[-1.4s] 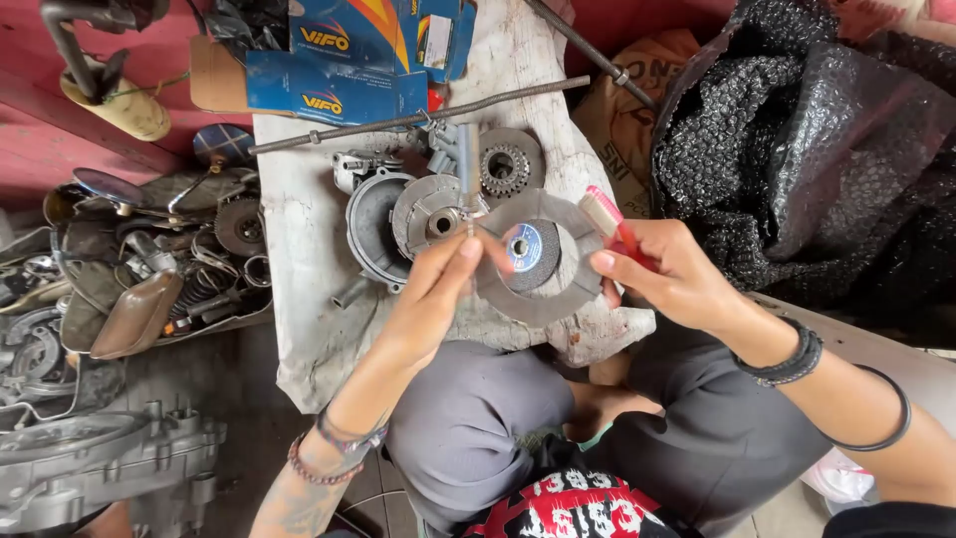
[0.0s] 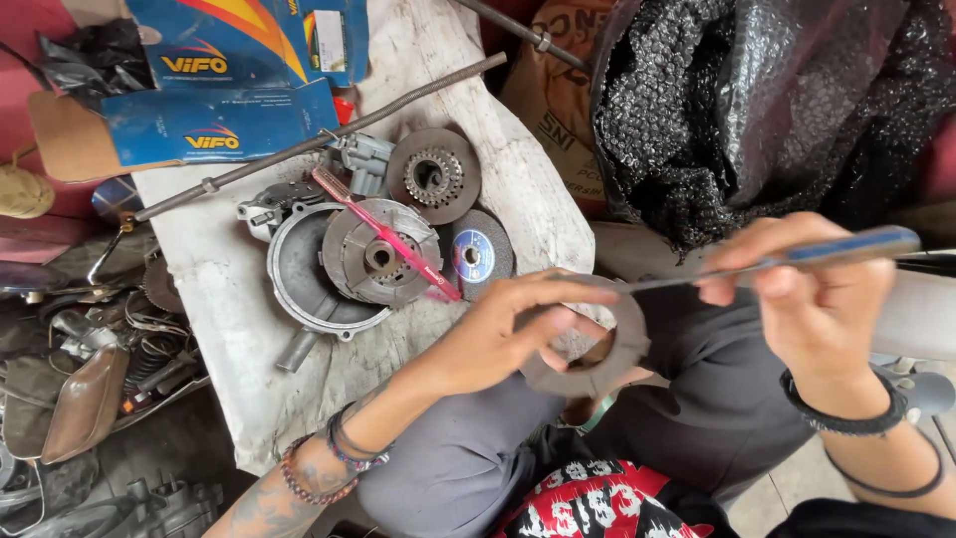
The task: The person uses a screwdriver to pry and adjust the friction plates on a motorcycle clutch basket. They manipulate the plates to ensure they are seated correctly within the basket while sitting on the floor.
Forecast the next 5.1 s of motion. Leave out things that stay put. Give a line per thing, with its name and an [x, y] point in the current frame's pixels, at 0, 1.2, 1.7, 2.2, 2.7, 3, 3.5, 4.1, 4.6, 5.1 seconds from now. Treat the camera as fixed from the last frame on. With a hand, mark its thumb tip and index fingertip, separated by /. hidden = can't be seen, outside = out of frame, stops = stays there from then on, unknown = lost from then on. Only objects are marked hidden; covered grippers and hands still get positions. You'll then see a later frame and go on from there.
gray ring-shaped clutch friction plate: [581, 335] hidden [539, 328] [549, 331] stops
blue-handled screwdriver: [769, 263] [644, 327] [685, 371] [629, 329] [640, 309] [639, 316] [635, 325] [634, 324] [632, 319] [632, 315]
left hand: [570, 320]/[610, 302] [521, 301]/[534, 268] [518, 288]/[527, 277] [525, 289]/[524, 287] [531, 286]/[526, 296] stops
right hand: [760, 276]/[739, 257] [604, 275]/[589, 274] [628, 316]/[608, 311] [569, 299]/[565, 300] [571, 292]/[569, 288] [571, 289]/[573, 291] [570, 297]/[569, 301] [568, 303]/[568, 303] [570, 296]/[569, 300] [568, 296]/[568, 288]

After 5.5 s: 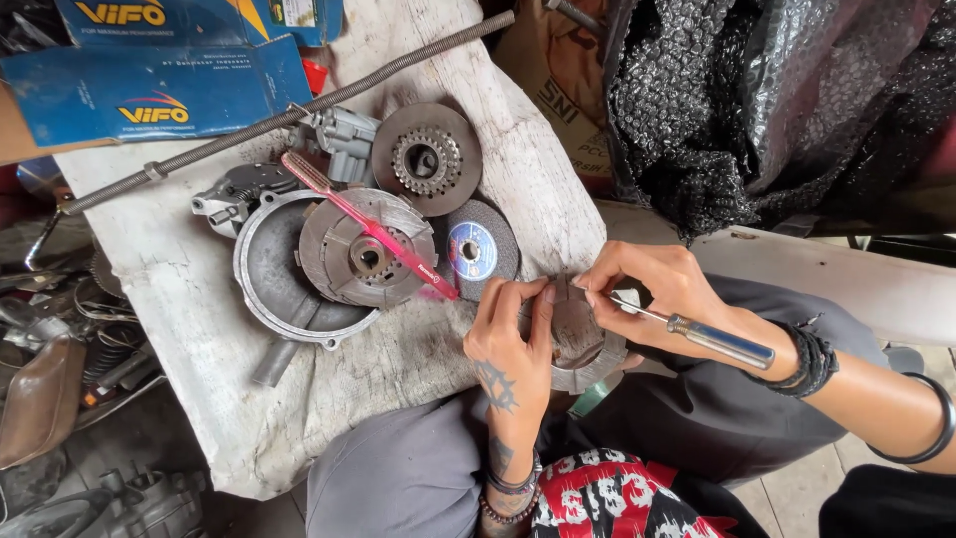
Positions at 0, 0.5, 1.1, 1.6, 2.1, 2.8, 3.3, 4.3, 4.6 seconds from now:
right hand: [596, 291]/[595, 291] [593, 298]/[602, 306] [596, 304]/[601, 310] [599, 297]/[603, 298] [596, 303]/[599, 304] [598, 305]/[602, 309] [598, 304]/[604, 307] [595, 294]/[599, 291] [595, 290]/[596, 287]

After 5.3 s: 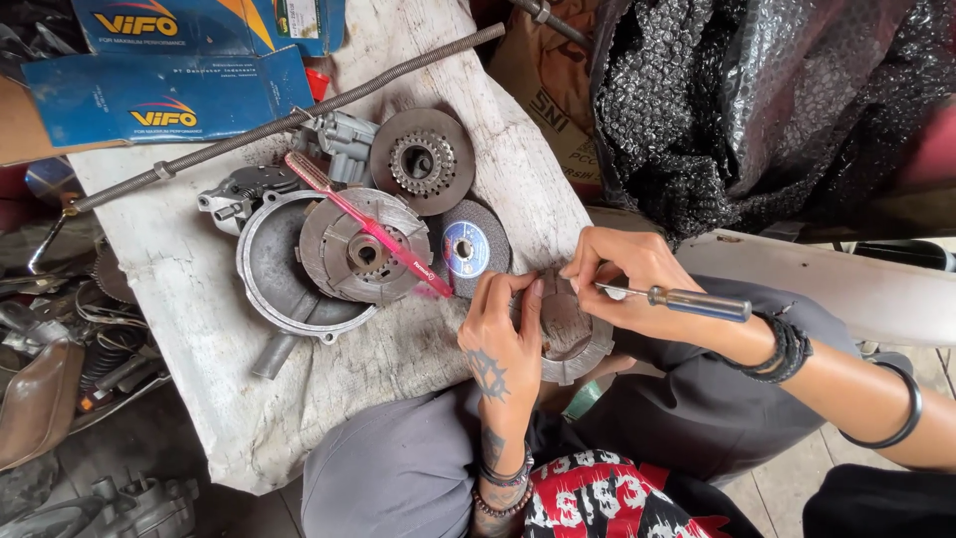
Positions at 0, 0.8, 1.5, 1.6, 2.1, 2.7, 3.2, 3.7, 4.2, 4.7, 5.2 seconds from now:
gray ring-shaped clutch friction plate: [562, 324] [549, 310] stops
left hand: [541, 276]/[537, 288] [533, 276]/[517, 255] stops

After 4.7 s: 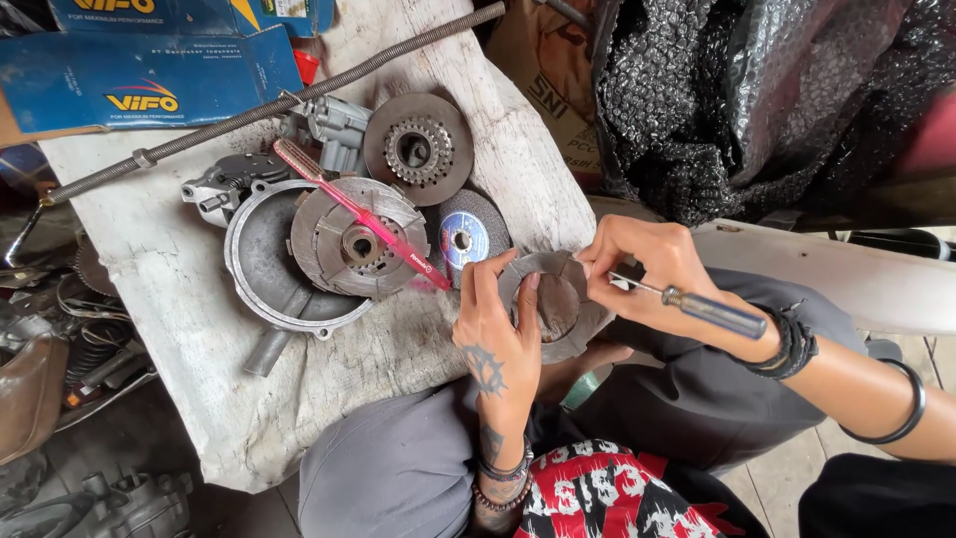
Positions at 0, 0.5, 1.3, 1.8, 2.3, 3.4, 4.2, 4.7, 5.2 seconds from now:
blue-handled screwdriver: [671, 296] [672, 300] [665, 316] [664, 324] [666, 316] [676, 308] [668, 317] [668, 311] [671, 303]
right hand: [594, 273]/[600, 272] [596, 275]/[602, 274] [590, 287]/[594, 289] [589, 291]/[596, 301] [591, 289]/[597, 296] [599, 281]/[603, 280] [592, 287]/[599, 292] [590, 285]/[595, 290] [591, 280]/[600, 281]

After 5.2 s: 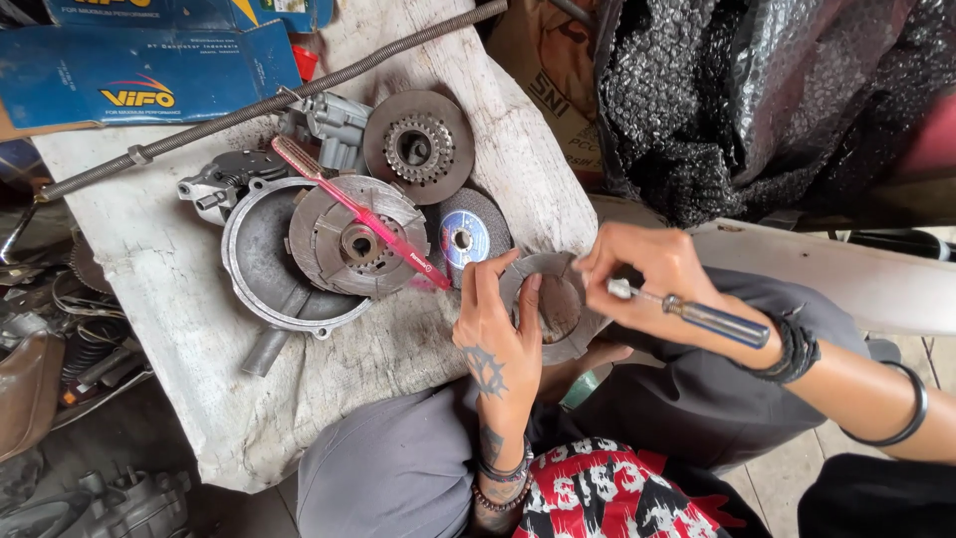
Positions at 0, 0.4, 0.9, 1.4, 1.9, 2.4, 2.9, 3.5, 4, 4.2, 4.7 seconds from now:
blue-handled screwdriver: [672, 305] [712, 259] [673, 291] [664, 321] [669, 316] [669, 317] [670, 313] [665, 331] [677, 321] [664, 334] [668, 326]
left hand: [536, 270]/[519, 253] [515, 276]/[514, 250] [513, 311]/[494, 302] [525, 276]/[491, 292] [525, 277]/[514, 272] [523, 279]/[512, 274] stops
right hand: [592, 282]/[601, 282] [615, 229]/[626, 220] [586, 282]/[594, 273] [593, 291]/[589, 290] [602, 284]/[595, 285] [600, 283]/[596, 287] [601, 284]/[599, 287] [594, 296]/[592, 302] [604, 290]/[600, 295] [591, 300]/[591, 305] [596, 294]/[587, 298]

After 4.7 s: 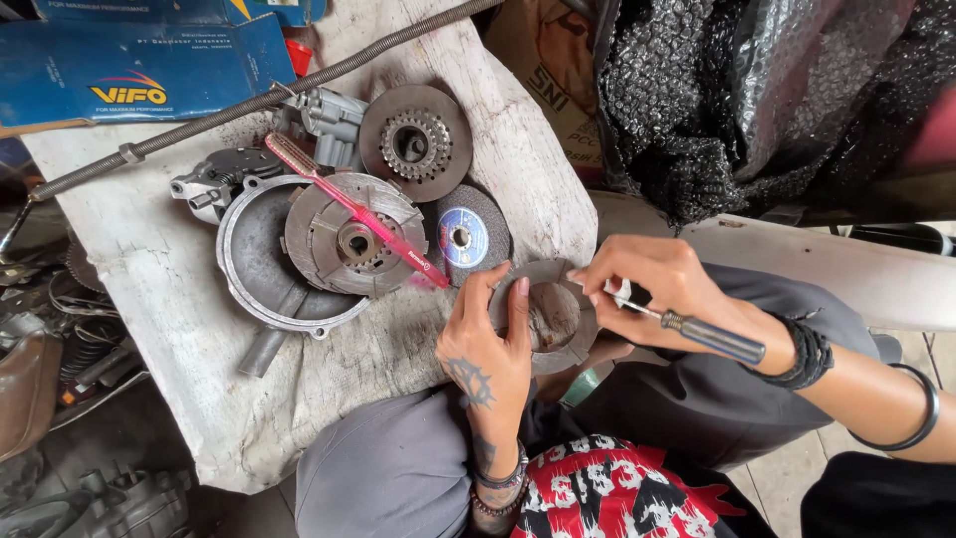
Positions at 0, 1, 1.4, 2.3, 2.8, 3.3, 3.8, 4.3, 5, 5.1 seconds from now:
blue-handled screwdriver: [671, 321] [670, 317] [675, 300] [664, 335] [657, 347] [662, 335] [665, 325] [666, 326] [660, 333] [662, 336]

